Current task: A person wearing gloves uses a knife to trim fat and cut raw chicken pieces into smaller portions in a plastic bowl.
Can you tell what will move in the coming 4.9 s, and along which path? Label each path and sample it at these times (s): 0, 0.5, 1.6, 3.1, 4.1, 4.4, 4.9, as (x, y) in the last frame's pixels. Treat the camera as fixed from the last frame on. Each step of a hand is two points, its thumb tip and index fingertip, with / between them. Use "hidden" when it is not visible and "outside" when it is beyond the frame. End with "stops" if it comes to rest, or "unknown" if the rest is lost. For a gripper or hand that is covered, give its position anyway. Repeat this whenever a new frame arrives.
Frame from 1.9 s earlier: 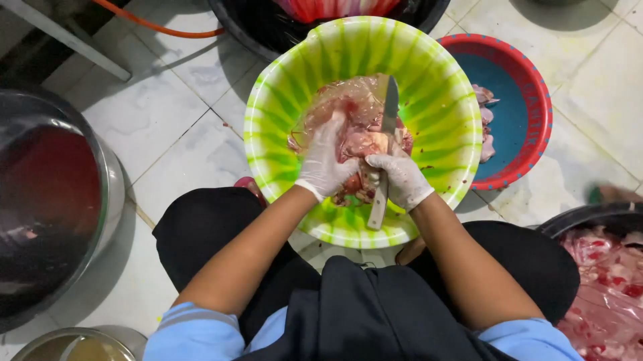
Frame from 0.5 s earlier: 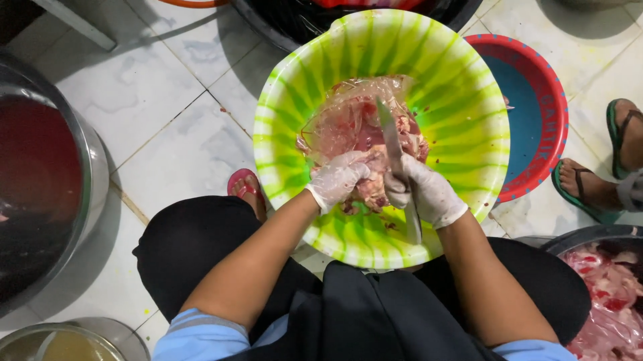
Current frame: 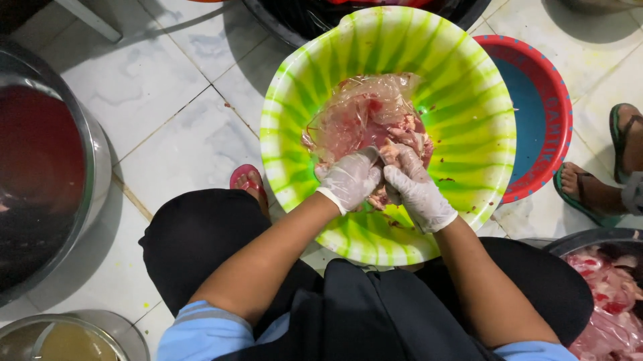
kitchen knife with pale handle: (395, 183) (393, 166) (391, 161) (411, 161) (400, 156) (448, 145) (423, 157)
raw chicken thigh piece: (382, 165) (387, 170) (382, 168) (381, 150) (391, 158) (392, 153) (381, 150)
left hand: (378, 169)/(377, 159) (385, 177)/(378, 166) (380, 156)/(375, 149) (376, 152)/(376, 132) (391, 158)/(391, 157) (391, 154)/(389, 150) (375, 153)/(384, 134)
right hand: (383, 168)/(384, 154) (390, 152)/(389, 158) (387, 146)/(381, 142) (404, 144)/(399, 125) (391, 129)/(391, 136) (454, 114)/(438, 132) (415, 130)/(411, 144)

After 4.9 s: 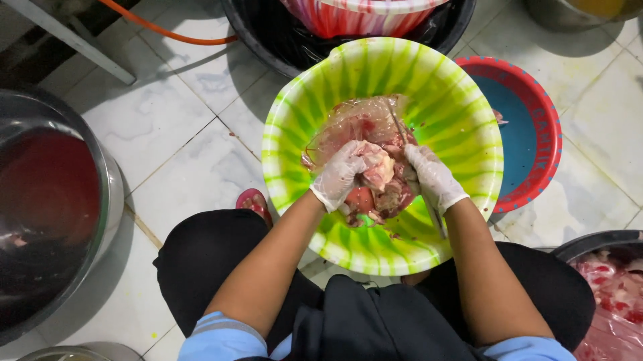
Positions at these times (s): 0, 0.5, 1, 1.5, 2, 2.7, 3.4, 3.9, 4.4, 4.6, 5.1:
kitchen knife with pale handle: (416, 168) (407, 185) (414, 204) (421, 168) (421, 164) (407, 178) (427, 170) (418, 170) (390, 183) (415, 175) (455, 232)
raw chicken thigh piece: (375, 164) (374, 167) (377, 160) (389, 164) (378, 168) (378, 174) (382, 176) (379, 168) (375, 157) (376, 165) (374, 154)
left hand: (370, 168)/(377, 150) (357, 159)/(360, 143) (379, 168)/(372, 150) (388, 180)/(387, 144) (389, 176)/(380, 164) (377, 174)/(376, 166) (374, 176)/(374, 171) (375, 167)/(375, 159) (370, 154)/(372, 148) (365, 168)/(365, 160) (377, 180)/(383, 170)
right hand: (406, 144)/(403, 157) (400, 163)/(394, 156) (389, 176)/(387, 148) (397, 171)/(403, 169) (399, 169)/(402, 158) (401, 164)/(392, 160) (423, 142)/(415, 139) (414, 148)/(402, 138) (382, 188)/(396, 141) (408, 156)/(403, 136) (429, 196)/(434, 163)

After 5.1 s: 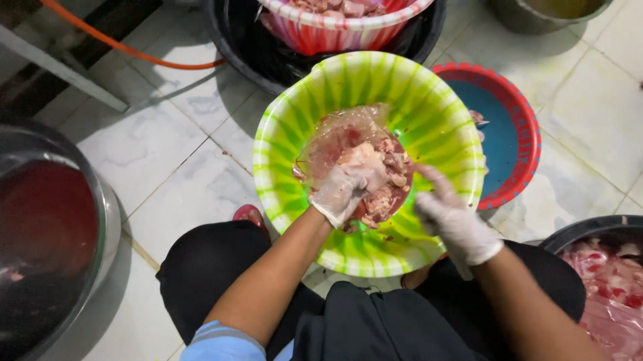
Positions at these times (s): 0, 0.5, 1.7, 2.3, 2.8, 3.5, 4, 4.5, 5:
kitchen knife with pale handle: (444, 231) (443, 183) (432, 168) (420, 202) (420, 172) (441, 165) (528, 141) (522, 166) (469, 169)
raw chicken thigh piece: (363, 162) (359, 149) hidden hidden hidden hidden hidden hidden hidden
raw chicken drumstick: hidden hidden hidden (364, 166) (372, 168) (396, 164) (464, 136) (448, 161) (413, 174)
left hand: (367, 187)/(372, 177) (353, 134)/(355, 131) (392, 145)/(388, 164) (386, 177)/(374, 195) (378, 188)/(371, 186) (366, 184)/(364, 168) (375, 197)/(365, 172) (412, 194)/(408, 166) (390, 195)/(397, 190)
right hand: (416, 198)/(419, 166) (448, 153)/(434, 158) (438, 145)/(422, 148) (406, 182)/(403, 156) (421, 143)/(406, 170) (414, 166)/(412, 159) (493, 143)/(499, 131) (495, 164)/(497, 153) (442, 176)/(443, 165)

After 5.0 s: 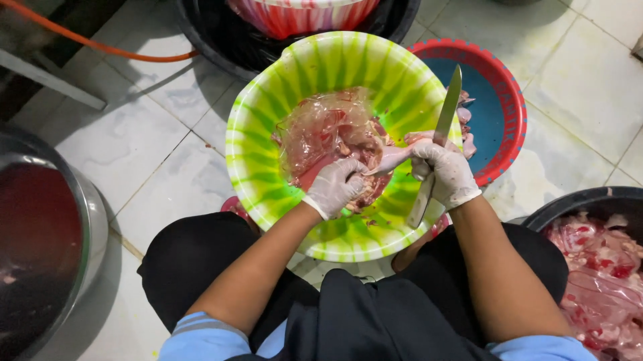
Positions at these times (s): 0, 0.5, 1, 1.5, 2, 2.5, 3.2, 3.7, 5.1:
kitchen knife with pale handle: (438, 147) (452, 135) (536, 129) (524, 124) (435, 154) (386, 167) (376, 158) (392, 144) (362, 161)
raw chicken drumstick: (396, 156) (419, 130) (523, 111) (469, 101) (457, 94) stops
raw chicken piece with skin: hidden hidden hidden hidden (369, 165) (351, 156) (345, 157) (360, 148) (340, 151)
left hand: (362, 178)/(369, 173) (351, 185)/(354, 190) (330, 178)/(332, 176) (376, 179)/(369, 172) (354, 179)/(356, 175) (341, 161)/(349, 151) (317, 145)/(324, 141) (337, 168)/(330, 143) (356, 149)/(346, 141)
right hand: (411, 156)/(412, 145) (427, 126)/(433, 119) (522, 110)/(527, 106) (490, 116)/(504, 106) (421, 135)/(417, 132) (368, 163)/(368, 150) (354, 169)/(363, 165) (362, 155)/(370, 136) (360, 151)/(349, 142)

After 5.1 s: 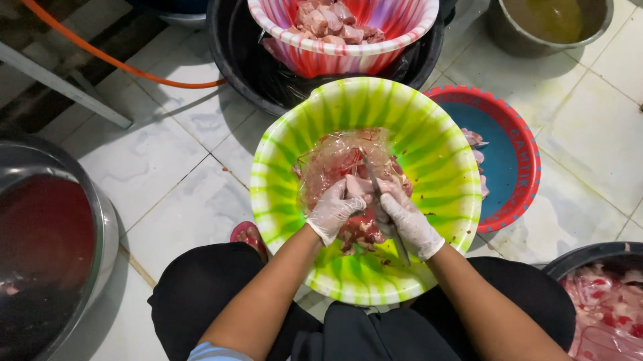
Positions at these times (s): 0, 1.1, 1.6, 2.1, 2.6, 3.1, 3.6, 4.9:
kitchen knife with pale handle: (385, 206) (382, 203) (378, 198) (385, 199) (385, 199) (411, 192) (408, 197) (400, 204)
raw chicken piece with skin: (362, 192) (376, 198) (373, 198) (375, 196) (376, 204) (383, 201) (367, 198) (380, 197)
left hand: (380, 194)/(370, 184) (375, 221)/(373, 208) (370, 205)/(366, 202) (375, 215)/(372, 209) (376, 206)/(372, 200) (379, 212)/(373, 209) (355, 202)/(361, 189) (367, 202)/(368, 194)
right hand: (384, 196)/(373, 186) (374, 194)/(373, 195) (372, 191)/(368, 188) (374, 188)/(371, 184) (378, 184)/(378, 191) (416, 158)/(395, 180) (387, 178)/(392, 176) (371, 208)/(379, 199)

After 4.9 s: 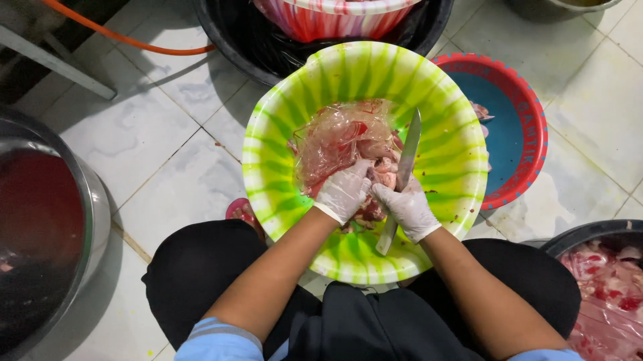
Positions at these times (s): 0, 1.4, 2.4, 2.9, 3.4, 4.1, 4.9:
kitchen knife with pale handle: (401, 182) (402, 179) (403, 179) (410, 174) (407, 174) (406, 176) (416, 168)
left hand: (366, 180)/(367, 171) (354, 174)/(358, 179) (343, 158)/(352, 161) (343, 177)/(335, 172) (344, 173)/(338, 170) (343, 171)/(347, 148) (382, 191)/(375, 175)
right hand: (371, 186)/(379, 177) (371, 187)/(375, 176) (379, 191)/(384, 185) (384, 184)/(388, 176) (380, 185)/(385, 173) (373, 186)/(382, 174) (394, 171)/(396, 162)

